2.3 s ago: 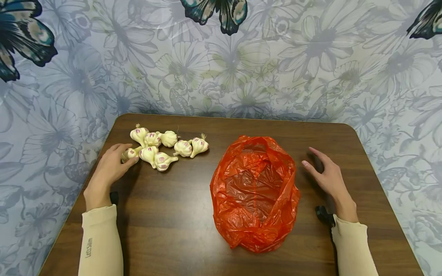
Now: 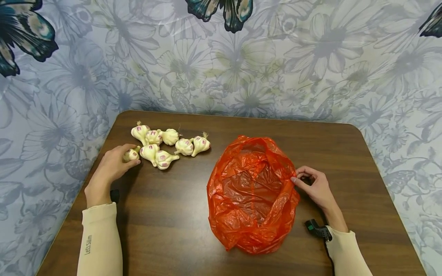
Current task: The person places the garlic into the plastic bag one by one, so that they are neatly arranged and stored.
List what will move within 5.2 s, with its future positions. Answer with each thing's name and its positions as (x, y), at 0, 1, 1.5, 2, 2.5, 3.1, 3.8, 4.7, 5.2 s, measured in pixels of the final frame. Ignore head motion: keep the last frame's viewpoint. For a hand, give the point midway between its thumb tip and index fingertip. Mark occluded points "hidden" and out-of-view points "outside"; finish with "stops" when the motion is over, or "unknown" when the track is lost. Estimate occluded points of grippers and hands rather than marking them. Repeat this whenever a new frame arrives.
white garlic bulb: (132, 155) (121, 142) (138, 136) (156, 129) (178, 129) (216, 132) (238, 143) (250, 160) (251, 174)
left hand: (136, 154) (124, 139) (144, 134) (161, 128) (183, 127) (221, 130) (244, 142) (255, 163) (253, 178)

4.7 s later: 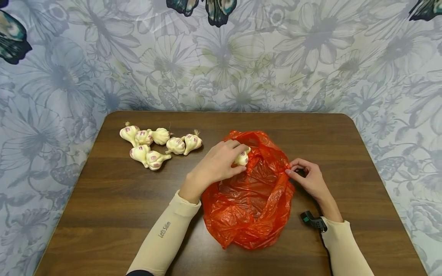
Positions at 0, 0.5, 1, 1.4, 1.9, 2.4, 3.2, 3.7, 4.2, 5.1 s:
white garlic bulb: (242, 158) (244, 171) (243, 173) (243, 171) (239, 173) stops
left hand: (247, 160) (247, 175) (246, 177) (249, 175) (250, 166) (245, 159) (233, 148) (218, 140) (206, 137) (191, 133)

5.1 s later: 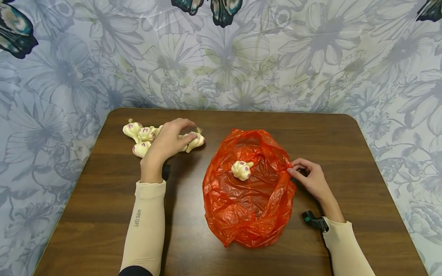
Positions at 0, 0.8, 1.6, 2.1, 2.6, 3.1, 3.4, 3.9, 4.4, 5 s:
white garlic bulb: (196, 140) (203, 143) (205, 144) (200, 136) (204, 136) (214, 141) (225, 147) (237, 157) (236, 158) (233, 161)
left hand: (194, 131) (204, 143) (209, 145) (204, 136) (208, 137) (219, 141) (230, 148) (241, 159) (240, 160) (237, 162)

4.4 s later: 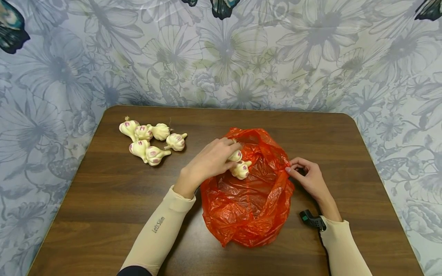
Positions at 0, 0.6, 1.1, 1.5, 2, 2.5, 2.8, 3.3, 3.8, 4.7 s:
white garlic bulb: (175, 142) (175, 142) (175, 142) (175, 142) (175, 142) (175, 142) (175, 142) (175, 142) (178, 144) (189, 141)
left hand: (239, 158) (236, 160) (236, 157) (236, 155) (234, 153) (202, 139) (182, 133) (178, 135) (179, 139) (191, 141)

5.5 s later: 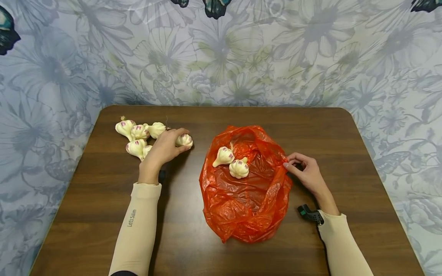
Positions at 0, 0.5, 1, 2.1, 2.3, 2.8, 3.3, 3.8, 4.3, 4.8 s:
white garlic bulb: (184, 141) (184, 141) (185, 141) (185, 139) (183, 135) (183, 132) (198, 131) (213, 137) (225, 144) (228, 151)
left hand: (188, 140) (188, 140) (188, 140) (189, 138) (186, 135) (186, 131) (201, 132) (217, 138) (229, 146) (232, 153)

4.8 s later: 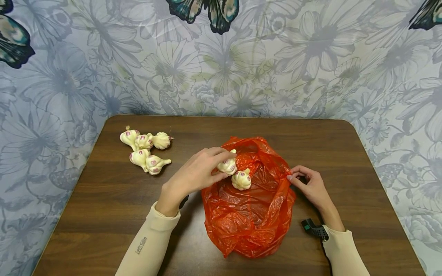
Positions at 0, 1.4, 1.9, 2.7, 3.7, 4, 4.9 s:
white garlic bulb: (228, 165) (226, 185) (224, 189) stops
left hand: (232, 167) (229, 188) (226, 188) (225, 176) (191, 156) (178, 154) (152, 153)

